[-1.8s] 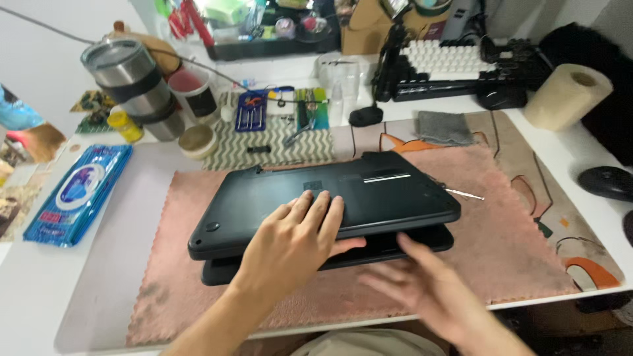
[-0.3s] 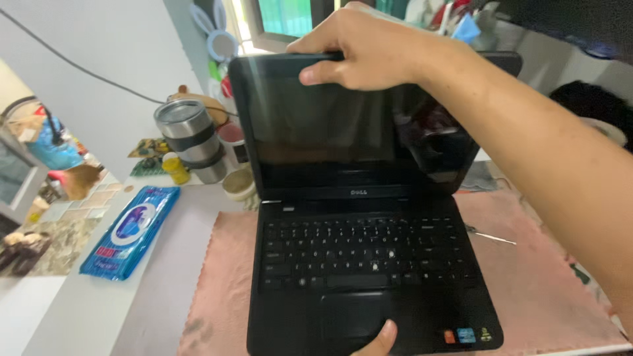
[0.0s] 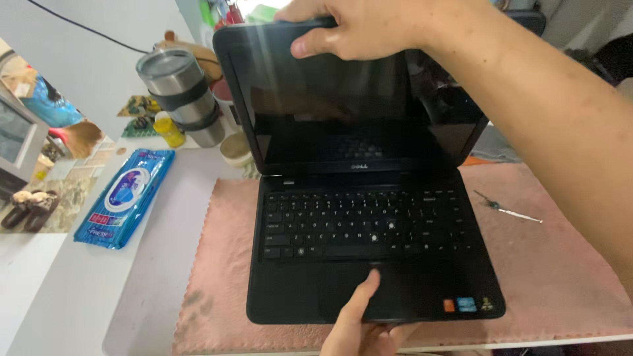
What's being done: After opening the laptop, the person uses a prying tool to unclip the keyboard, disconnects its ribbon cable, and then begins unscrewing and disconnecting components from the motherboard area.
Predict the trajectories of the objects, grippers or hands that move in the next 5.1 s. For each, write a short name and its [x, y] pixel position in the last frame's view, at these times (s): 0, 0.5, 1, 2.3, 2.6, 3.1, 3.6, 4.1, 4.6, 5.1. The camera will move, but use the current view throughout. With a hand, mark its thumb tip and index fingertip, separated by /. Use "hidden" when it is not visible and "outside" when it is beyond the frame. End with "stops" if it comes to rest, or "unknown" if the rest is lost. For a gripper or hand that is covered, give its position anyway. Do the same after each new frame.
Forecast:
black Dell laptop: [364, 180] [365, 182] [360, 196] [359, 182] stops
silver flathead precision screwdriver: [517, 215] [517, 215] [517, 215] [475, 210] [389, 185] [370, 199] [384, 210] [374, 209] [380, 203] [373, 175]
precision screwdriver with black magnet: [494, 205] [494, 205] [494, 205] [488, 210] [404, 198] [383, 200] [416, 191] [490, 193] [445, 164] hidden
left hand: [379, 262]/[407, 277] [405, 323]/[406, 292] [314, 252]/[325, 250] [383, 216]/[389, 196] [382, 201]/[378, 176] [372, 198]/[379, 191] [384, 216]/[390, 221] [376, 208]/[378, 208] [368, 208]/[364, 202] [260, 172]/[254, 175]

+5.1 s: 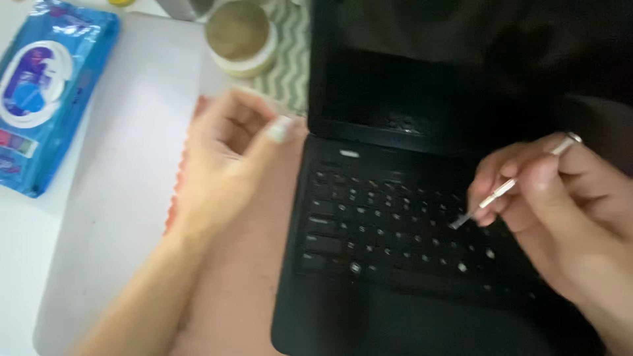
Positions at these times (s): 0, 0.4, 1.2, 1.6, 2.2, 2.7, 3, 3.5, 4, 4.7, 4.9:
silver flathead precision screwdriver: [512, 184] [376, 152] [370, 162] [371, 164] [369, 160] [368, 156] [377, 154] [369, 168] [347, 177] [348, 159] [351, 144]
left hand: [292, 124]/[280, 126] [310, 154]/[308, 112] [305, 164]/[314, 114] [309, 163]/[315, 113] [306, 159]/[313, 115] [307, 157]/[314, 115] [307, 158]/[314, 116] [307, 158]/[316, 115] [310, 161]/[315, 116] [301, 160]/[312, 119] [302, 160]/[313, 119]
right hand: [534, 164]/[501, 180] [371, 159]/[368, 129] [368, 161]/[360, 161] [369, 162]/[354, 159] [356, 214]/[338, 210] [366, 151]/[357, 153] [378, 149]/[365, 152] [367, 167]/[357, 164] [370, 172]/[351, 180] [346, 160]/[335, 158] [350, 137]/[338, 153]

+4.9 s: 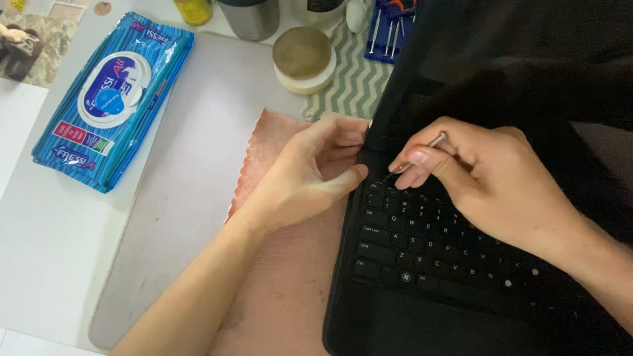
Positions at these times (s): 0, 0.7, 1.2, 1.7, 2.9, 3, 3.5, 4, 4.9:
silver flathead precision screwdriver: [413, 158] [546, 184] [532, 203] [523, 204] [491, 201] [489, 203] [481, 212] [474, 220] [584, 206]
left hand: [364, 169]/[377, 133] [370, 169]/[351, 150] [393, 194]/[404, 181] [391, 198]/[395, 188] [371, 204]/[387, 187] [369, 202]/[381, 187] [364, 188]/[370, 184] [361, 186]/[368, 187] [359, 178]/[368, 177]
right hand: [414, 151]/[399, 166] [554, 185]/[545, 179] [504, 209]/[523, 203] [494, 209]/[515, 203] [483, 205]/[490, 201] [493, 210]/[485, 211] [490, 212]/[483, 213] [470, 233]/[473, 217] [546, 210]/[553, 198]

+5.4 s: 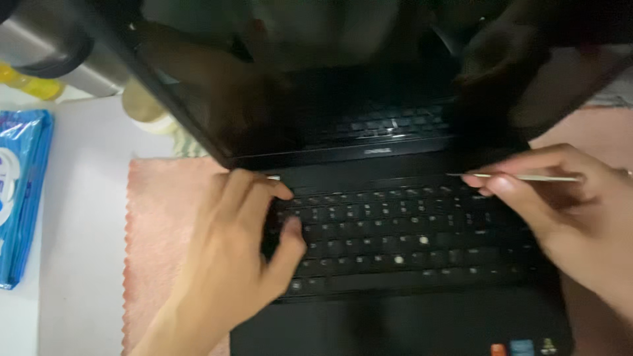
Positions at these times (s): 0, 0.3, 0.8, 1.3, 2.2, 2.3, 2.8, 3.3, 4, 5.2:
silver flathead precision screwdriver: [514, 177] [506, 181] [507, 180] [499, 173] [487, 174] [486, 173] [485, 178] [490, 189] [499, 228] [571, 158]
left hand: [292, 221]/[287, 197] [293, 195]/[284, 200] [281, 199]/[285, 205] [293, 231]/[310, 194] [308, 203]/[313, 202] [309, 204]/[312, 202] [310, 201]/[313, 200] [310, 204]/[313, 201] [309, 202]/[314, 200] [319, 211]/[330, 194]
right hand: [495, 173]/[489, 174] [489, 182]/[493, 179] [491, 184]/[489, 176] [485, 177]/[482, 173] [466, 180]/[464, 177] [465, 176]/[463, 179] [463, 182]/[456, 176] [460, 193]/[462, 182] [456, 214]/[450, 201] [539, 159]/[524, 159]

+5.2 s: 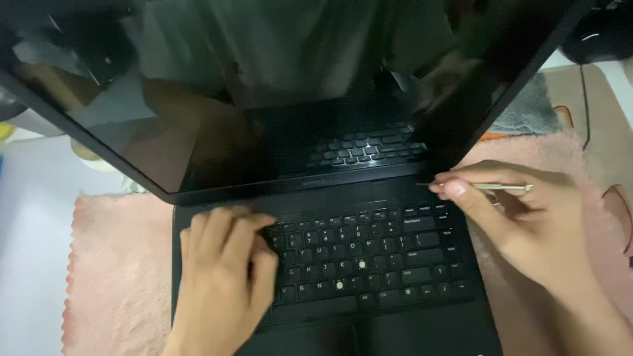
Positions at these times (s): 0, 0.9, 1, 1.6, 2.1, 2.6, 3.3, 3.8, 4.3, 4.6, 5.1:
silver flathead precision screwdriver: [475, 186] [495, 190] [492, 192] [481, 197] [495, 204] [490, 252] [493, 221] [490, 249] [496, 233] [509, 230] [525, 215]
left hand: [259, 242]/[271, 225] [284, 256]/[279, 227] [282, 256]/[277, 229] [278, 256]/[276, 230] [283, 259]/[280, 229] [282, 257]/[277, 230] [283, 260]/[282, 226] [286, 254]/[279, 226] [283, 254]/[277, 228] [281, 254]/[277, 227] [292, 252]/[279, 239]
right hand: [449, 187]/[440, 186] [466, 202]/[464, 203] [460, 204]/[456, 204] [457, 205]/[460, 198] [461, 204]/[464, 199] [451, 227]/[455, 219] [463, 219]/[458, 209] [448, 227]/[448, 217] [454, 218]/[450, 211] [467, 215]/[464, 212] [494, 204]/[486, 197]

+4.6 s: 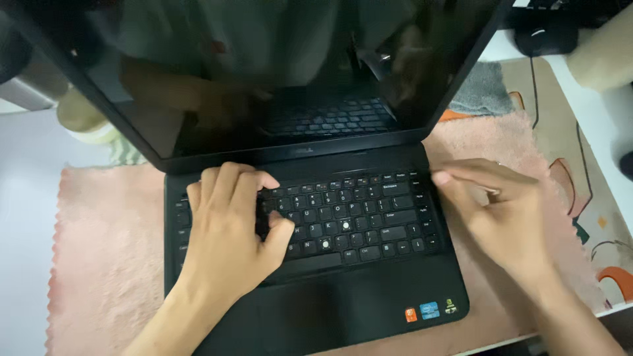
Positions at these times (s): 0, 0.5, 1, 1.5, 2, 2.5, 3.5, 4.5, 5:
black laptop keyboard: [307, 227] [310, 226] [300, 244] [342, 237] [310, 221] [327, 196] [306, 174] [316, 177] [309, 174]
silver flathead precision screwdriver: [473, 187] [485, 173] [481, 191] [518, 215] hidden hidden hidden hidden hidden
left hand: [274, 216]/[270, 191] [286, 207]/[274, 196] [249, 211]/[248, 214] [156, 255]/[142, 216] [147, 240]/[166, 223] [159, 257]/[158, 206] [175, 197]/[124, 238] [176, 203]/[163, 183] [174, 201]/[166, 187]
right hand: [438, 176]/[435, 175] [460, 165]/[454, 161] [471, 177]/[467, 215] [477, 199]/[489, 218] [428, 178]/[428, 160] [454, 205]/[460, 147] [449, 238]/[443, 228] [337, 237]/[344, 230] [321, 236]/[332, 237]

